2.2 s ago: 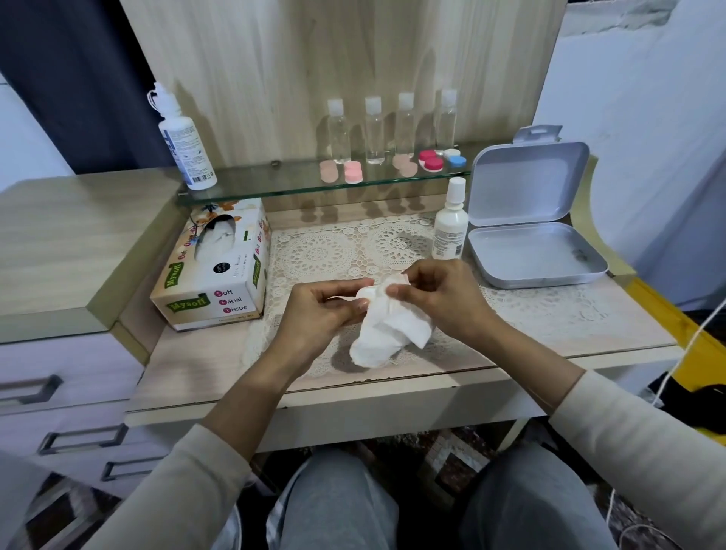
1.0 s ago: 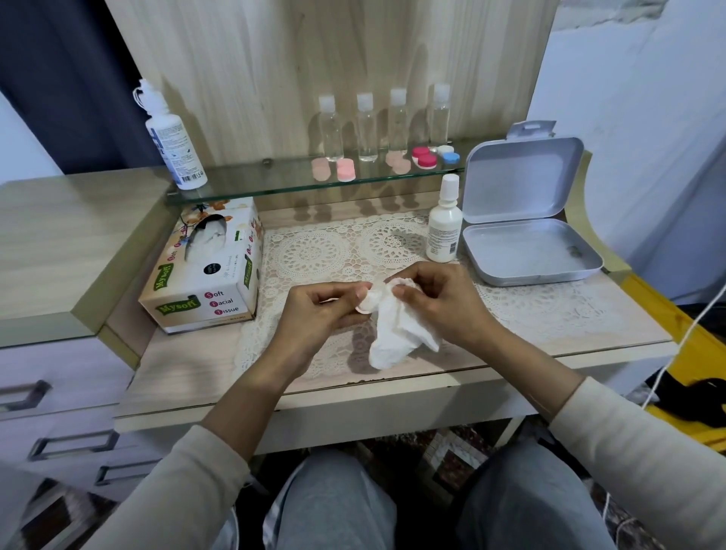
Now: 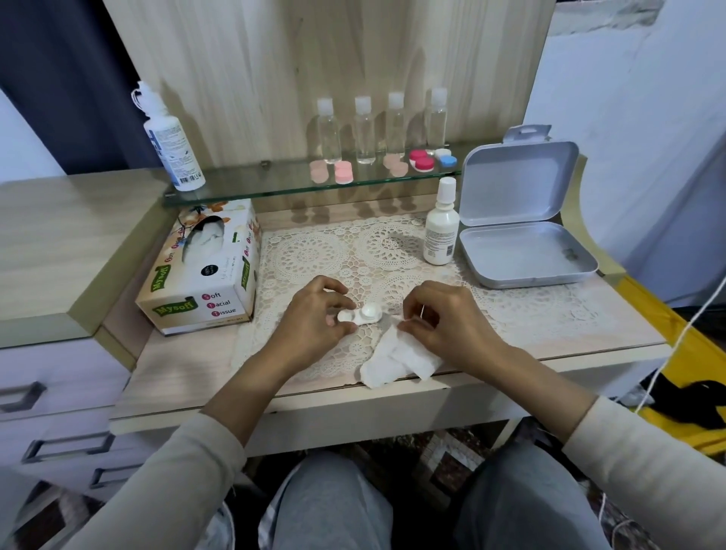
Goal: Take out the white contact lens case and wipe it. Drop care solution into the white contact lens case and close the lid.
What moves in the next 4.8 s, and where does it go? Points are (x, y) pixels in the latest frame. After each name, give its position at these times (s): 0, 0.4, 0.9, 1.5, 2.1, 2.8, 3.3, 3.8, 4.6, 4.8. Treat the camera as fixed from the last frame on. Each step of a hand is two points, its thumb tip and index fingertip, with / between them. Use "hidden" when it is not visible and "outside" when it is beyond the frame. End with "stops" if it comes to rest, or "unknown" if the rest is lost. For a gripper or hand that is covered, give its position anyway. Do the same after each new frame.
white tissue: (398, 355) (369, 356) (181, 510) outside outside outside outside hidden hidden hidden
left hand: (356, 321)/(355, 301) (316, 317)/(315, 290) (78, 528)/(82, 496) outside outside outside (168, 408)/(180, 375) (319, 348)/(306, 312) (384, 254)/(379, 220) (421, 210)/(432, 170)
right hand: (403, 325)/(408, 320) (381, 318)/(365, 299) (178, 480)/(154, 497) outside/(146, 542) outside/(143, 544) outside (196, 417)/(198, 378) (403, 316)/(401, 290) (432, 238)/(459, 213) (426, 237)/(445, 207)

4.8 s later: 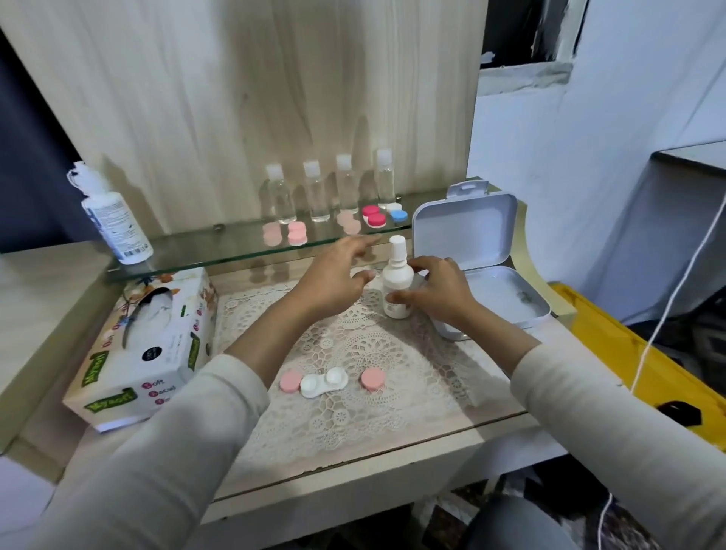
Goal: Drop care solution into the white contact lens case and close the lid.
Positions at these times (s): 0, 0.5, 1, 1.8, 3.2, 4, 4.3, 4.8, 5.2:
small white solution bottle: (397, 288) (398, 292) (397, 294) (379, 303) (351, 337) (353, 338) (352, 339) (354, 339) (368, 336)
white bottle cap: (397, 248) (399, 249) (399, 252) (265, 357) (215, 397) stops
left hand: (374, 270)/(381, 230) (414, 249)/(411, 232) (398, 256)/(404, 241) (272, 358)/(269, 346) (312, 392)/(306, 371) (321, 388)/(311, 369) stops
right hand: (384, 294)/(400, 261) (389, 297)/(402, 272) (385, 308)/(394, 281) (378, 332)/(377, 288) (376, 341)/(338, 317) (380, 337)/(339, 317) (382, 336)/(339, 317) (384, 339)/(341, 320) (391, 343)/(357, 316)

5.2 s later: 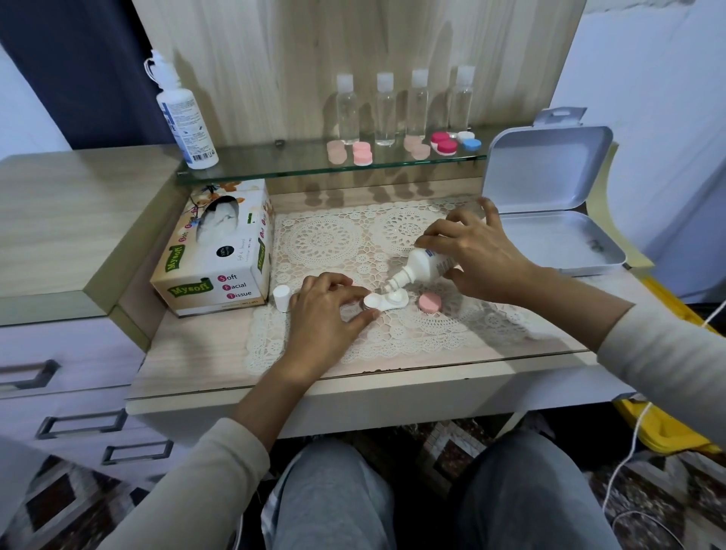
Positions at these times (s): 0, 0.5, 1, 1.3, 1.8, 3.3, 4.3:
small white solution bottle: (424, 265) (435, 263) (435, 264) (436, 264) (446, 262) (451, 259) (452, 258)
white bottle cap: (281, 297) (281, 297) (281, 297) (281, 297) (281, 297) (466, 190) (468, 207)
left hand: (377, 306)/(368, 289) (377, 306)/(368, 289) (378, 306)/(370, 290) (378, 306)/(370, 290) (378, 308)/(367, 288) (465, 196)/(467, 172) (487, 221)/(474, 171)
right hand: (449, 273)/(419, 242) (464, 266)/(428, 239) (467, 267)/(431, 242) (467, 266)/(432, 242) (452, 276)/(440, 233) (439, 273)/(445, 234) (439, 273)/(445, 237)

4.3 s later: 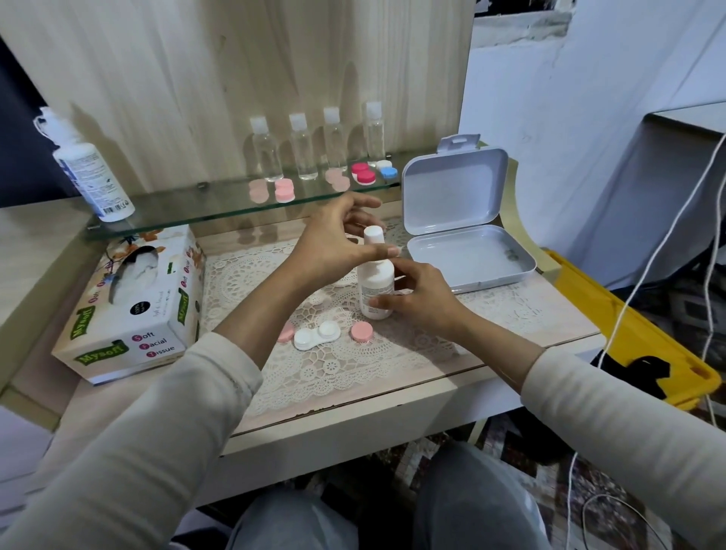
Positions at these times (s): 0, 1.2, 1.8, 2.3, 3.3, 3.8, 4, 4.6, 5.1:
pink lens case cap: (286, 332) (286, 332) (286, 332) (283, 324) (302, 335) stops
pink lens case cap: (361, 330) (361, 330) hidden hidden hidden hidden hidden (354, 318) (327, 335)
small white solution bottle: (375, 286) (386, 242) stops
white bottle cap: (374, 239) (387, 201) stops
left hand: (397, 249)/(382, 202) (269, 345)/(251, 313) (275, 337)/(272, 300) (286, 326)/(288, 307) (321, 346)/(305, 319) (307, 344)/(312, 322) (311, 348)/(309, 320) stops
right hand: (367, 301)/(370, 264) (375, 249)/(399, 231) (329, 322)/(332, 292) (323, 334)/(315, 320) (319, 343)/(321, 323) (320, 344)/(321, 325) (321, 343)/(321, 317) (353, 320)/(342, 311) (326, 339)/(320, 332)

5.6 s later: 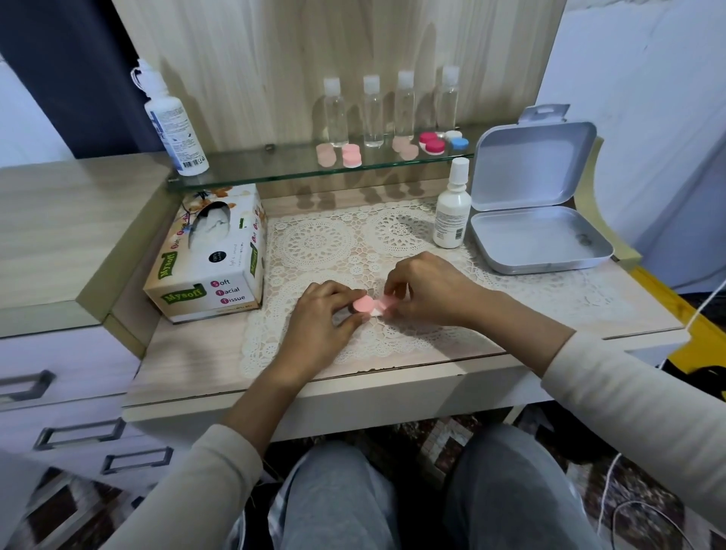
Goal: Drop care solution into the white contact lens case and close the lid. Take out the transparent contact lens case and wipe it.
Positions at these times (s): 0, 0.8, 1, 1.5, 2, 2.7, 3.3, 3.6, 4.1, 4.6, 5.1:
white contact lens case: (375, 310) (375, 310) (375, 310) (377, 310) (388, 214) (382, 149) (380, 155) stops
pink lens case cap: (364, 304) (363, 304) (364, 305) (364, 303) (377, 206) (376, 141) stops
pink lens case cap: (388, 302) (387, 303) (388, 305) (389, 306) (401, 217) (391, 180) (385, 154) stops
transparent contact lens case: (405, 150) (405, 150) (405, 150) (405, 150) (405, 150) (405, 150) (405, 150) (405, 150) (405, 150) (405, 143) (381, 295)
translucent pale pink lens case cap: (400, 144) (400, 144) (400, 144) (400, 144) (400, 144) (400, 144) (400, 144) (400, 144) (400, 144) (397, 138) (369, 291)
translucent pale pink lens case cap: (408, 152) (408, 152) (408, 152) (408, 152) (408, 152) hidden hidden hidden hidden (414, 143) (393, 292)
left hand: (367, 312)/(365, 287) (369, 312)/(366, 290) (367, 311)/(368, 289) (369, 311)/(369, 286) (357, 251)/(351, 232) (347, 259)/(337, 234) (347, 259)/(338, 235) (347, 260)/(338, 236) (346, 259)/(338, 235) (347, 259)/(338, 236) (357, 307)/(357, 265)
right hand: (380, 307)/(383, 293) (385, 309)/(379, 298) (374, 316)/(387, 302) (386, 310)/(381, 294) (393, 216)/(394, 208) (378, 146)/(390, 146) (385, 149)/(393, 141) (401, 154)/(403, 134) (412, 145)/(406, 137) (415, 138)/(407, 131) (401, 293)/(381, 283)

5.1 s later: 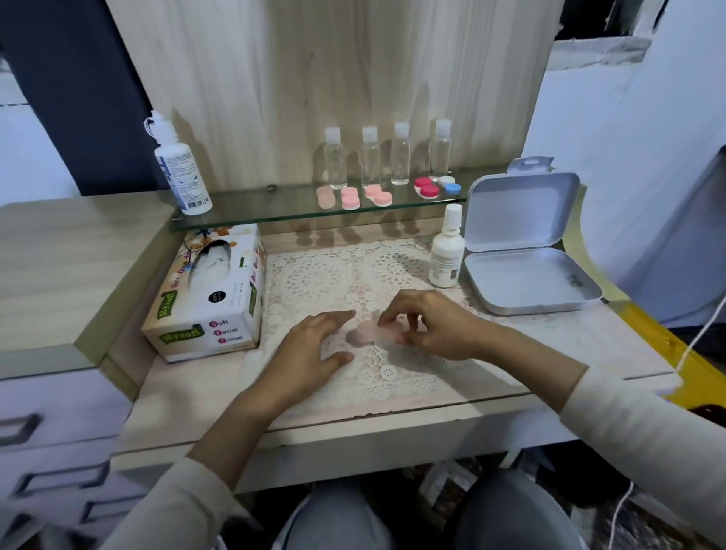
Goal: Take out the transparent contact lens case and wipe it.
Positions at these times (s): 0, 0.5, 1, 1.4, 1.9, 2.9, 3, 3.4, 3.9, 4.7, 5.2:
transparent contact lens case: (378, 335) (376, 355) stops
translucent pale pink lens case cap: (366, 331) (364, 356) (365, 356) (363, 353) (362, 354) (341, 357) stops
translucent pale pink lens case cap: (390, 332) (389, 351) (388, 350) (388, 350) (386, 352) (386, 348) (387, 349) (387, 354) (386, 352) (386, 350) (415, 346)
left hand: (354, 348)/(354, 305) (366, 358)/(374, 331) (372, 360)/(373, 334) (394, 362)/(349, 349) (359, 367)/(360, 334) (384, 362)/(366, 344) (382, 363)/(367, 343) (378, 361)/(373, 344) (376, 362)/(369, 342) stops
right hand: (398, 334)/(378, 324) (387, 350)/(375, 333) (382, 354)/(374, 336) (385, 354)/(376, 336) (380, 354)/(373, 340) (381, 356)/(377, 334) (379, 357)/(385, 338) (387, 362)/(372, 343) (388, 353)/(363, 338) (382, 349)/(370, 334) (403, 347)/(400, 327)

